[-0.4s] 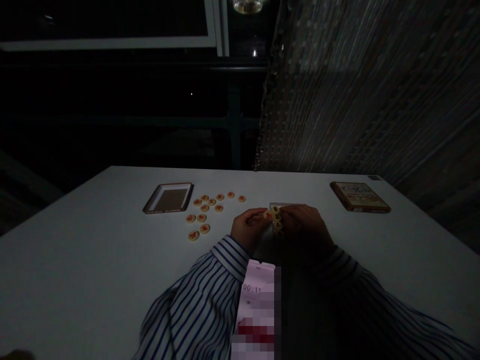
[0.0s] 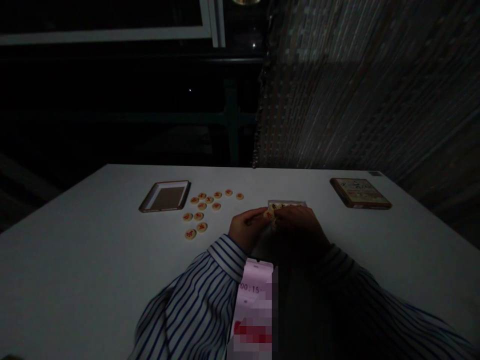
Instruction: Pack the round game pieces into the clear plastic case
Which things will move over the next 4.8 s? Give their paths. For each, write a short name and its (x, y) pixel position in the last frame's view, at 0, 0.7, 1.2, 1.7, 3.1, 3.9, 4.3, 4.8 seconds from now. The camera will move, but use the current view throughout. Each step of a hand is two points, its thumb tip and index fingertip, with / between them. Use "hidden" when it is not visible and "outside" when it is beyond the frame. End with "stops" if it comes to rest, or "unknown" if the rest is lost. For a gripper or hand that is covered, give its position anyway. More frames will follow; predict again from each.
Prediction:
round wooden game piece with red character: (269, 214) (271, 218) (279, 218) (282, 221) hidden hidden hidden hidden
left hand: (273, 218)/(270, 209) (271, 218)/(272, 212) (270, 217)/(270, 216) (268, 218)/(268, 217) (267, 217)/(268, 218) (267, 217)/(267, 219) (263, 214)/(263, 214) (254, 209)/(252, 209)
right hand: (276, 221)/(275, 218) (272, 224)/(271, 218) (282, 223)/(278, 213) (282, 228)/(280, 220) (282, 232)/(279, 226) (282, 232)/(279, 227) (289, 219)/(287, 216) (305, 207)/(302, 207)

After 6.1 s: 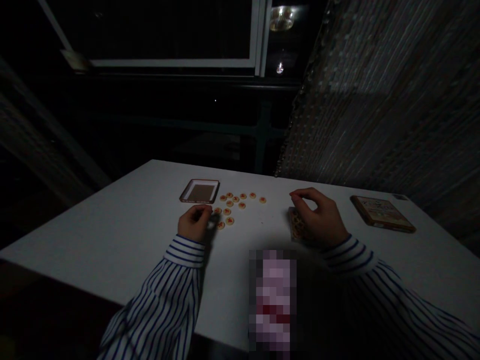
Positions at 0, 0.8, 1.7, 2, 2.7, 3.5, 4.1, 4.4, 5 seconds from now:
round wooden game piece with red character: (221, 225) (221, 225) (221, 225) (219, 225) (217, 217) (225, 216) (250, 213) (265, 210) (283, 196)
left hand: (210, 208)/(211, 209) (215, 218)/(214, 216) (223, 230)/(219, 222) (222, 228)/(218, 223) (219, 222)/(218, 213) (228, 220)/(225, 211) (254, 219)/(249, 207) (268, 215)/(264, 205) (285, 202)/(280, 191)
right hand: (295, 198)/(291, 196) (244, 198)/(240, 198) (234, 220)/(231, 219) (234, 220)/(231, 219) (235, 220)/(231, 219) (250, 207)/(242, 204) (286, 201)/(279, 198) (294, 202)/(286, 198) (304, 198)/(295, 194)

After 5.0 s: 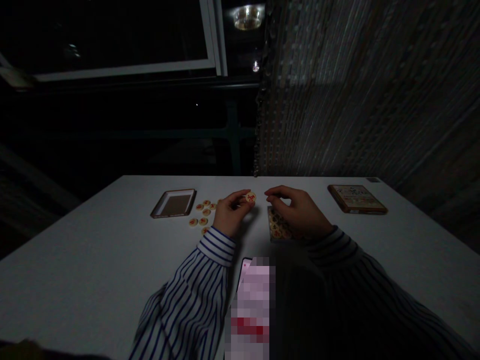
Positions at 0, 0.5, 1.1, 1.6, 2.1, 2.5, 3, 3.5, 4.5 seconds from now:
round wooden game piece with red character: (251, 198) (255, 211) (260, 215) (261, 216) (264, 218) (264, 218) (263, 216) (260, 214) (270, 212)
left hand: (255, 203)/(250, 192) (259, 215)/(256, 204) (263, 220)/(260, 209) (265, 221)/(262, 211) (261, 216)/(261, 212) (261, 217)/(262, 216) (261, 216)/(262, 216) (259, 215)/(258, 215) (259, 218)/(257, 215)
right hand: (271, 197)/(264, 194) (271, 198)/(265, 196) (266, 214)/(263, 213) (266, 215)/(262, 213) (267, 215)/(262, 215) (267, 215)/(261, 215) (268, 214)/(263, 214) (263, 219)/(259, 210) (272, 214)/(270, 209)

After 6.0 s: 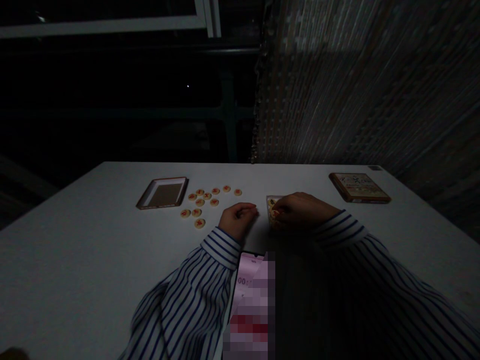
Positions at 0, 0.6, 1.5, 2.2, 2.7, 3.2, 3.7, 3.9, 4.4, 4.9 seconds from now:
left hand: (258, 210)/(256, 208) (259, 210)/(256, 208) (259, 210)/(256, 208) (259, 211)/(256, 209) (258, 213)/(256, 211) (252, 211)/(251, 209) (251, 209)/(249, 208) (251, 211)/(249, 208) (240, 206)/(239, 204) (228, 191)/(225, 190)
right hand: (279, 215)/(281, 216) (280, 213)/(277, 215) (281, 213)/(280, 217) (281, 213)/(276, 214) (284, 204)/(278, 203) (287, 199)/(281, 197) (291, 196)/(281, 193) (291, 195)/(281, 192) (292, 193)/(280, 191) (293, 186)/(282, 182)

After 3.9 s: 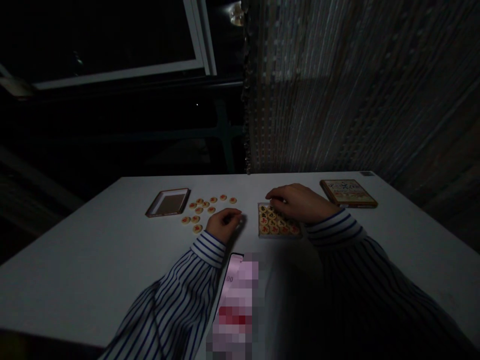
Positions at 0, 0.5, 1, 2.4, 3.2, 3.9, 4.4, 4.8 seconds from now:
left hand: (241, 216)/(241, 214) (231, 212)/(231, 211) (220, 199)/(220, 198) (183, 202)/(183, 199) (177, 208)/(177, 205) (195, 218)/(194, 212) (198, 221)/(198, 216) (198, 221)/(198, 216)
right hand: (273, 201)/(266, 198) (274, 199)/(266, 198) (275, 193)/(267, 190) (271, 194)/(265, 189) (266, 198)/(262, 194) (225, 202)/(222, 202) (208, 208)/(204, 211) (208, 209)/(205, 211)

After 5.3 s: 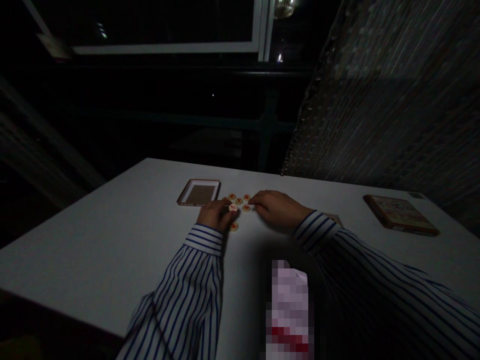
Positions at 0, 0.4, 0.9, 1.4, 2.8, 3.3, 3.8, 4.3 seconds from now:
round wooden game piece with red character: (233, 207) (242, 207) (253, 210) (264, 210) (299, 218) (302, 221) (301, 220) (309, 217)
left hand: (235, 211)/(233, 203) (245, 211)/(240, 203) (259, 215)/(250, 207) (270, 214)/(262, 207) (301, 217)/(299, 212) (306, 221)/(300, 217) (302, 219)/(298, 216) (302, 222)/(297, 218)
right hand: (256, 205)/(247, 205) (270, 205)/(260, 202) (290, 207)/(278, 203) (306, 209)/(293, 204) (309, 222)/(297, 213) (307, 221)/(300, 218) (305, 227)/(297, 217) (313, 221)/(305, 215)

